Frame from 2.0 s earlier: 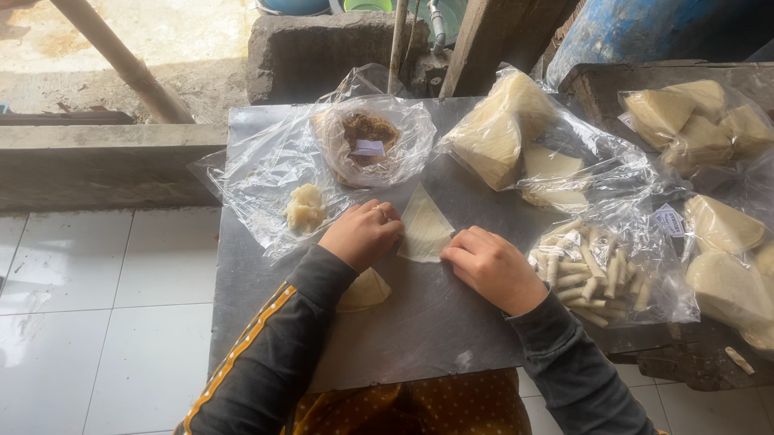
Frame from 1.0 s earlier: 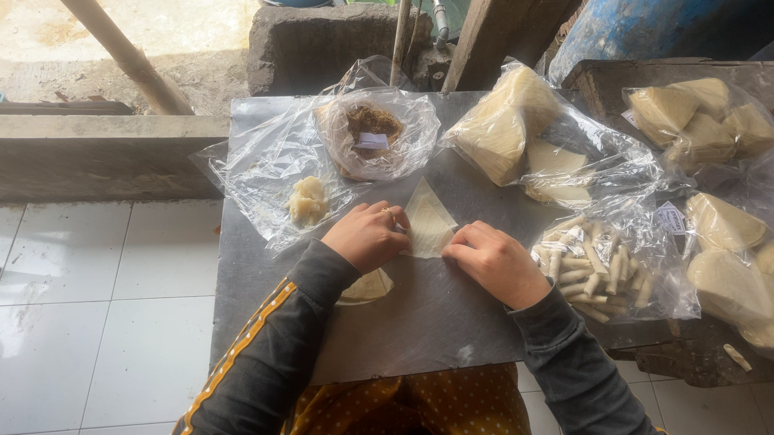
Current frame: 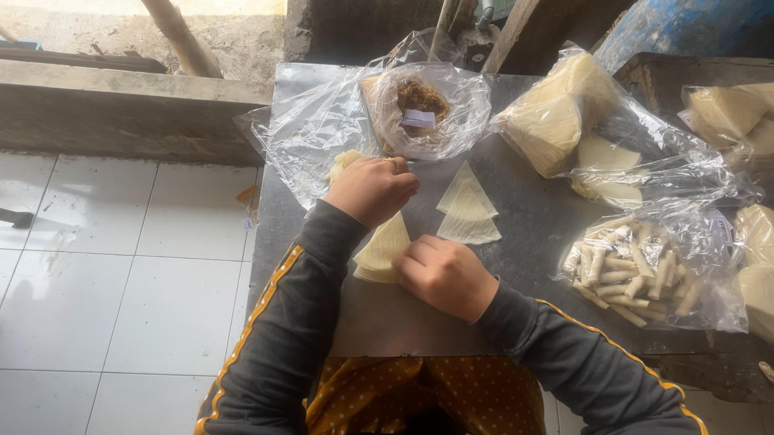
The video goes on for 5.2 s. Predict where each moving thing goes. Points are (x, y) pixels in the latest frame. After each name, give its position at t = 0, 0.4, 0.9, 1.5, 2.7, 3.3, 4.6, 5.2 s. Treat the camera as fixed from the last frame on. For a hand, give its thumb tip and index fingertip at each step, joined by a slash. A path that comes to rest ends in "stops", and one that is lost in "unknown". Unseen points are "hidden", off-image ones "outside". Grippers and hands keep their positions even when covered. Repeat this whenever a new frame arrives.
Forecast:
pale triangular pastry wrapper: (385, 247) (384, 245) (391, 248) (387, 248) (467, 217) (465, 222) (461, 238) (461, 241)
left hand: (411, 189)/(404, 193) (410, 189)/(403, 193) (377, 213)/(360, 221) (371, 260)/(372, 262) (347, 247)/(333, 248) (349, 249)/(337, 253) stops
right hand: (403, 271)/(406, 267) (389, 274)/(390, 269) (394, 271)/(401, 267) (390, 278)/(398, 267) (468, 239)/(475, 239) (460, 252)/(466, 250) (453, 272)/(459, 256) (476, 271)/(477, 267)

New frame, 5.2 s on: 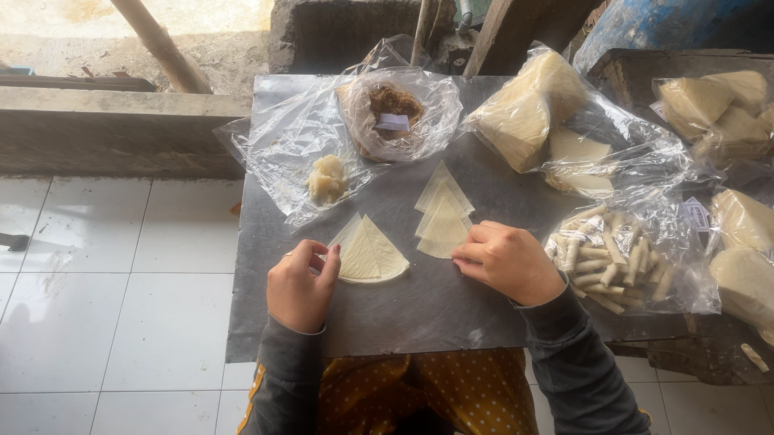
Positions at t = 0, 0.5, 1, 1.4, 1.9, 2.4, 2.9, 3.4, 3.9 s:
pale triangular pastry wrapper: (371, 254) (371, 254) (371, 254) (371, 254) (371, 254) (371, 254) (371, 254) (368, 292) (441, 240)
left hand: (335, 248)/(326, 255) (335, 249)/(326, 255) (335, 249)/(326, 255) (336, 249)/(325, 255) (336, 249)/(326, 256) (329, 246)/(318, 252) (331, 261)/(317, 263) (356, 318)/(348, 320) (422, 260)/(427, 243)
right hand: (458, 262)/(458, 259) (455, 258)/(463, 258) (455, 259)/(465, 258) (455, 258)/(464, 257) (454, 256)/(465, 258) (451, 267)/(461, 260) (412, 285)/(417, 278) (395, 326)/(399, 282) (468, 260)/(467, 248)

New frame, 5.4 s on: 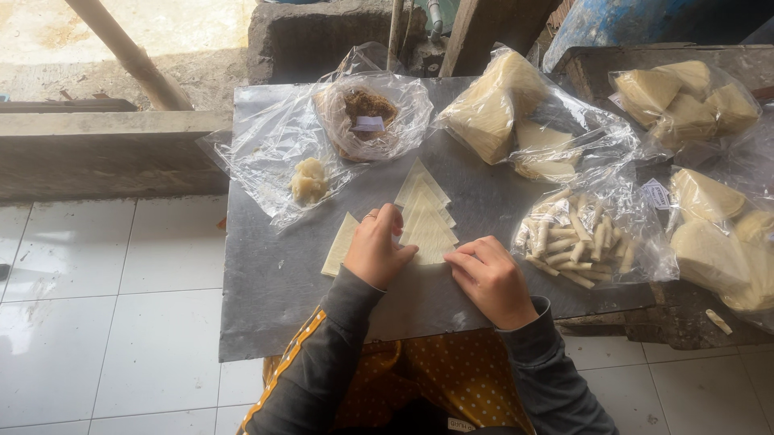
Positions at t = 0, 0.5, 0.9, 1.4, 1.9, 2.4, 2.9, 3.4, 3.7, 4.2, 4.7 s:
pale triangular pastry wrapper: (341, 247) (341, 247) (341, 247) (341, 247) (341, 247) (358, 248) (353, 248) (236, 272) (207, 314) (250, 343) (418, 342)
pale triangular pastry wrapper: hidden hidden hidden hidden hidden hidden (354, 282) (354, 282) (336, 268) (299, 309) (305, 292)
left hand: (413, 249)/(397, 226) (411, 251)/(397, 225) (408, 252)/(398, 228) (409, 252)/(399, 229) (380, 246)/(366, 237) (370, 270)/(368, 268) (357, 253)/(351, 252) (210, 279)/(209, 274) (173, 322)/(174, 320) (251, 336)/(255, 318) (404, 346)/(402, 302)
right hand: (455, 264)/(449, 254) (455, 264)/(448, 254) (455, 265)/(449, 255) (453, 267)/(447, 256) (444, 275)/(447, 256) (445, 273)/(450, 261) (449, 269)/(450, 260) (392, 295)/(387, 284) (352, 278)/(352, 279) (291, 353)/(290, 314) (441, 324)/(441, 315)

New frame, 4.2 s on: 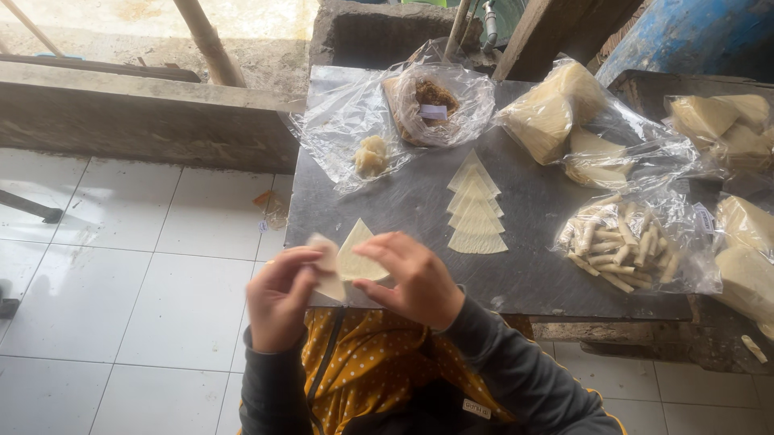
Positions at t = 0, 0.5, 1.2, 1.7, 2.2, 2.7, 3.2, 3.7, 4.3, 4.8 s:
pale triangular pastry wrapper: (324, 268) (472, 297) (490, 227) (486, 230) (492, 188) (478, 227) (478, 239) stops
left hand: (312, 273)/(319, 257) (448, 306)/(452, 265) (455, 245)/(457, 246) (454, 250)/(462, 243) (459, 201)/(465, 196) (447, 244)/(455, 238) (448, 253)/(456, 246) (449, 252)/(455, 249) stops
right hand: (351, 290)/(355, 254) (483, 295)/(482, 288) (511, 250)/(505, 240) (510, 247)/(503, 234) (514, 202)/(514, 188) (511, 241)/(506, 227) (512, 248)/(509, 231) (514, 266)/(507, 252) (509, 259)/(508, 249) (510, 260)/(510, 251)

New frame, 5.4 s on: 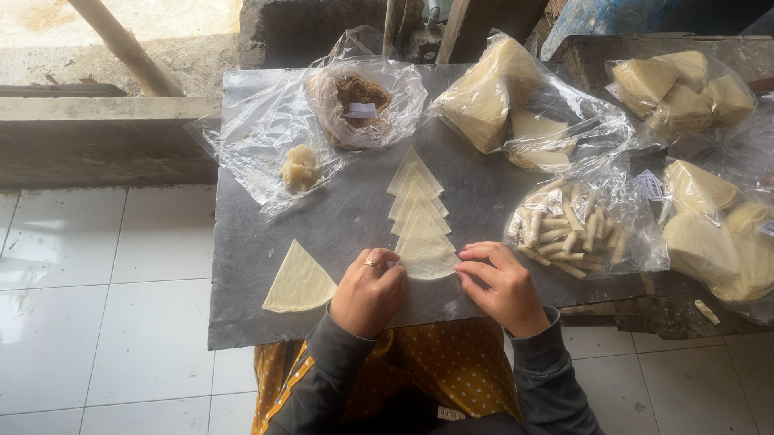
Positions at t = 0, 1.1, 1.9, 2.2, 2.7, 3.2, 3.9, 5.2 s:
pale triangular pastry wrapper: (298, 282) (298, 282) (302, 275) (330, 308) (314, 314) (148, 344) (406, 360) (427, 261)
pale triangular pastry wrapper: hidden hidden hidden (341, 305) (335, 319) (318, 294) (292, 283) (292, 283)
left hand: (395, 274)/(397, 276) (396, 282)/(400, 275) (291, 285)/(290, 285) (292, 299)/(288, 294) (300, 326)/(302, 311) (145, 342)/(113, 344) (405, 369)/(393, 327) (401, 277)/(405, 269)
right hand: (461, 273)/(458, 266) (461, 275)/(460, 268) (463, 268)/(463, 265) (367, 334)/(371, 301) (344, 315)/(351, 307) (318, 296)/(308, 287) (407, 365)/(406, 349) (459, 274)/(451, 258)

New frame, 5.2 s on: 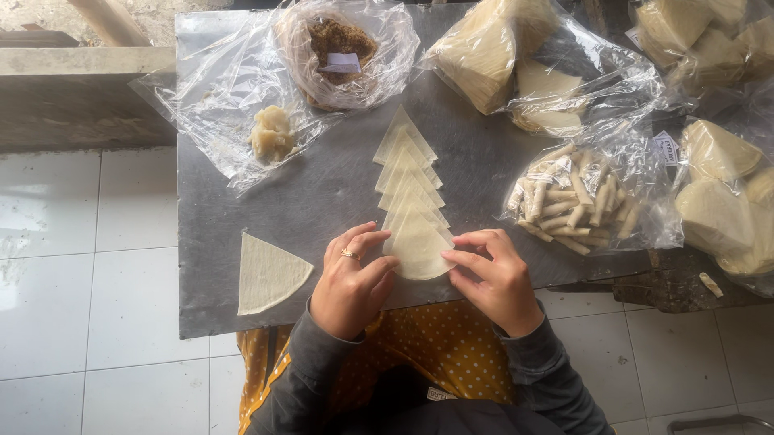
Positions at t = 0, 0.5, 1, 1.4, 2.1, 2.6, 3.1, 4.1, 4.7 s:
pale triangular pastry wrapper: (269, 274) (269, 274) (269, 274) (269, 274) (270, 258) (336, 315) (379, 322) (457, 285) (741, 258)
left hand: (388, 272)/(392, 263) (385, 278)/(389, 270) (384, 282)/(386, 276) (384, 284)/(383, 281) (332, 285)/(302, 269) (314, 318)/(314, 310) (355, 352)/(353, 326) (445, 306)/(445, 298) (465, 390)/(493, 378)
right hand: (453, 267)/(445, 251) (455, 272)/(448, 261) (442, 285)/(447, 265) (440, 284)/(446, 267) (441, 287)/(454, 271) (358, 382)/(367, 315) (405, 334)/(396, 303) (478, 304)/(476, 293) (759, 266)/outside

